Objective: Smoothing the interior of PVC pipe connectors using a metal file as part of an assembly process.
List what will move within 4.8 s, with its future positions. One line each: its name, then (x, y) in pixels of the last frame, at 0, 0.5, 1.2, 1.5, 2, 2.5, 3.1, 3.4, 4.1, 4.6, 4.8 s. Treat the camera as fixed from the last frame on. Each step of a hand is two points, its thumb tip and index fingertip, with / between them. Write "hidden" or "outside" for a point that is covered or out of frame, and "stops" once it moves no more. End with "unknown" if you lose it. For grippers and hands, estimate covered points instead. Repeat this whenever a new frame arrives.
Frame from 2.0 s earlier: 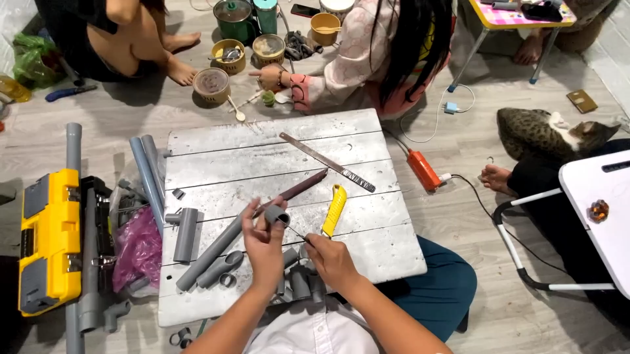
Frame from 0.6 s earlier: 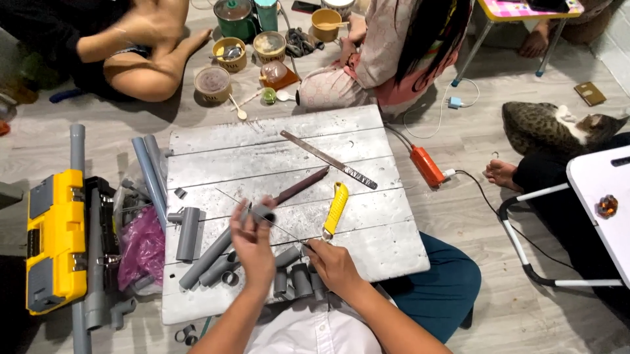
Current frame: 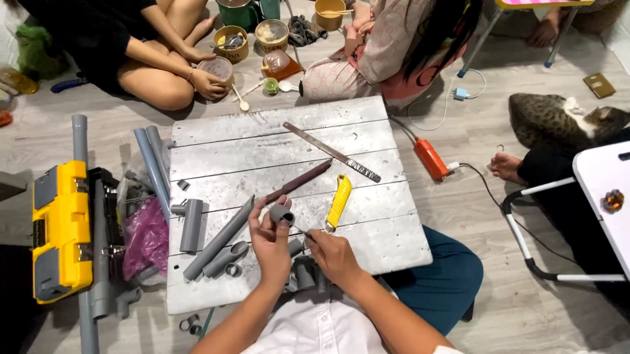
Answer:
short gray PVC pipe connector: (282, 215) (265, 210) (277, 218) (267, 208) (275, 214) (262, 206) (265, 207) (265, 206) (264, 204) (280, 210) (259, 203)
thin metal file with black handle: (285, 221) (280, 220) (280, 221) (282, 218) (283, 221) (280, 222) (280, 219) (280, 218) (280, 216) (281, 216) (275, 215)
left hand: (286, 219)/(263, 199) (271, 214)/(249, 195) (282, 222)/(272, 207) (270, 210)/(259, 197) (279, 217)/(269, 203) (268, 208)/(258, 195) (268, 211)/(256, 201) (267, 208)/(254, 200) (266, 207)/(252, 203) (282, 215)/(266, 208) (257, 208)/(245, 202)
right hand: (308, 239)/(307, 237) (313, 252)/(310, 239) (312, 249)/(310, 237) (312, 238)/(311, 236) (310, 241)/(308, 238) (313, 249)/(310, 237) (311, 246)/(310, 235) (312, 241)/(311, 240) stops

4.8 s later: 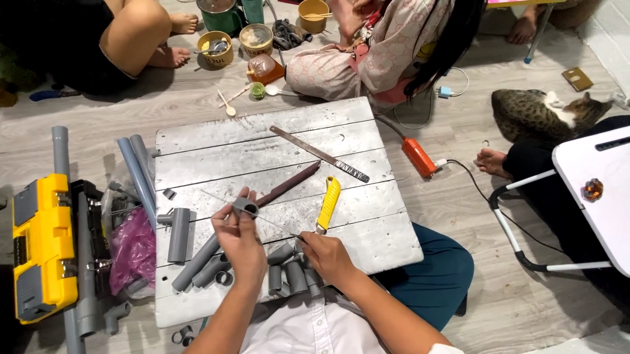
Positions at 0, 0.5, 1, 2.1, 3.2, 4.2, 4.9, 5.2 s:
short gray PVC pipe connector: (246, 207) (267, 215) (250, 205) (265, 213) (255, 213) (258, 216) (263, 218) (252, 216)
left hand: (244, 213)/(231, 206) (269, 219)/(252, 215) (248, 209)/(236, 206) (266, 218)/(252, 213) (255, 217)/(243, 214) (257, 222)/(244, 218) (266, 223)/(249, 219) (254, 220)/(238, 216)

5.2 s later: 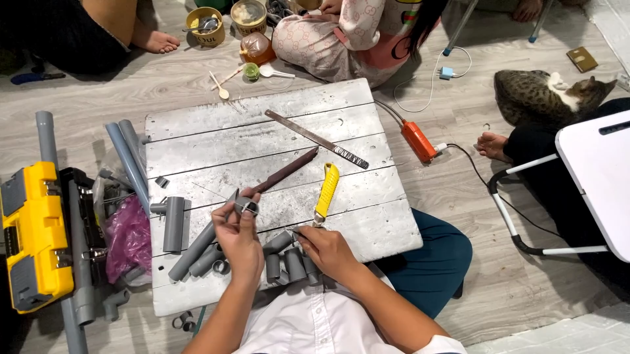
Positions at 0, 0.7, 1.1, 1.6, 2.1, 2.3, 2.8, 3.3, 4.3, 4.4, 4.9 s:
short gray PVC pipe connector: (246, 206) (250, 210) (215, 202) (251, 209) (257, 212) (252, 208) (236, 197) (272, 184) (272, 189) stops
thin metal file with black handle: (263, 216) (260, 216) (257, 219) (261, 217) (258, 216) (264, 213) (300, 201) (300, 186) stops
left hand: (248, 211)/(232, 207) (253, 212)/(239, 210) (215, 205)/(199, 204) (253, 213)/(237, 210) (260, 218)/(243, 213) (253, 212)/(238, 209) (228, 197)/(224, 193) (267, 180)/(279, 175) (273, 186)/(284, 185) (276, 186)/(285, 187) (280, 189)/(285, 187)
right hand: (300, 237)/(297, 234) (296, 240)/(293, 235) (297, 242)/(295, 236) (299, 239)/(296, 234) (297, 238)/(293, 234) (304, 239)/(302, 235) (324, 226)/(320, 224) (326, 219)/(325, 219) stops

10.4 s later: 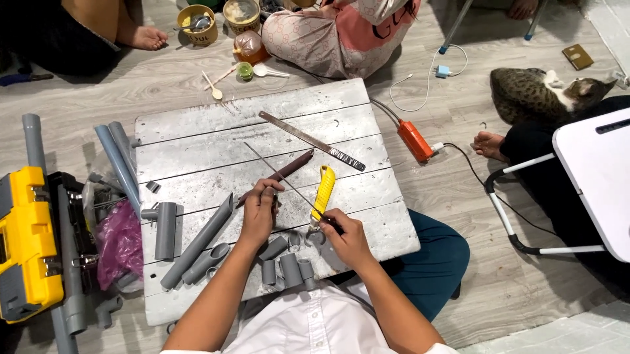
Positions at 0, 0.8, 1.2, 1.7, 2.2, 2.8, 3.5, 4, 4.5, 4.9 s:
thin metal file with black handle: (294, 189) (295, 188) (294, 187) (293, 188) (293, 188) (294, 188) (294, 187) (293, 190) (276, 206) (276, 204)
left hand: (268, 187)/(282, 191) (268, 185)/(284, 187) (274, 188)/(282, 187) (270, 188)/(279, 186) (270, 188)/(277, 191) (260, 186)/(276, 195) (270, 190)/(278, 195) (282, 202)/(281, 186) (270, 200)/(274, 188) (267, 197)/(273, 189)

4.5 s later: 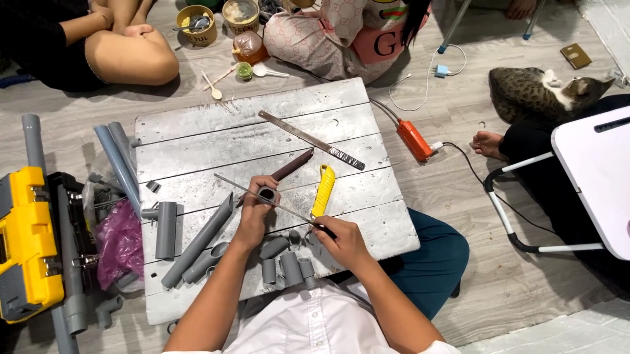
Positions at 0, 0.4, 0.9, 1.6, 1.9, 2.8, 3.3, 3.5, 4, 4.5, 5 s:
short gray PVC pipe connector: (267, 195) (266, 196) (272, 196) (265, 194) (272, 197) (264, 194) (259, 192) (267, 197) (253, 204) (260, 221) (256, 223)
thin metal file with black handle: (276, 206) (276, 203) (276, 203) (273, 203) (274, 203) (273, 203) (272, 203) (271, 204) (272, 216) (265, 229) (265, 230)
left hand: (270, 200)/(274, 188) (267, 197)/(273, 189) (273, 203)/(278, 191) (270, 201)/(270, 189) (278, 205)/(277, 191) (274, 202)/(269, 187) (267, 202)/(263, 185) (275, 207)/(272, 192) (265, 213)/(259, 199) (274, 232)/(265, 218) (266, 232)/(257, 216)

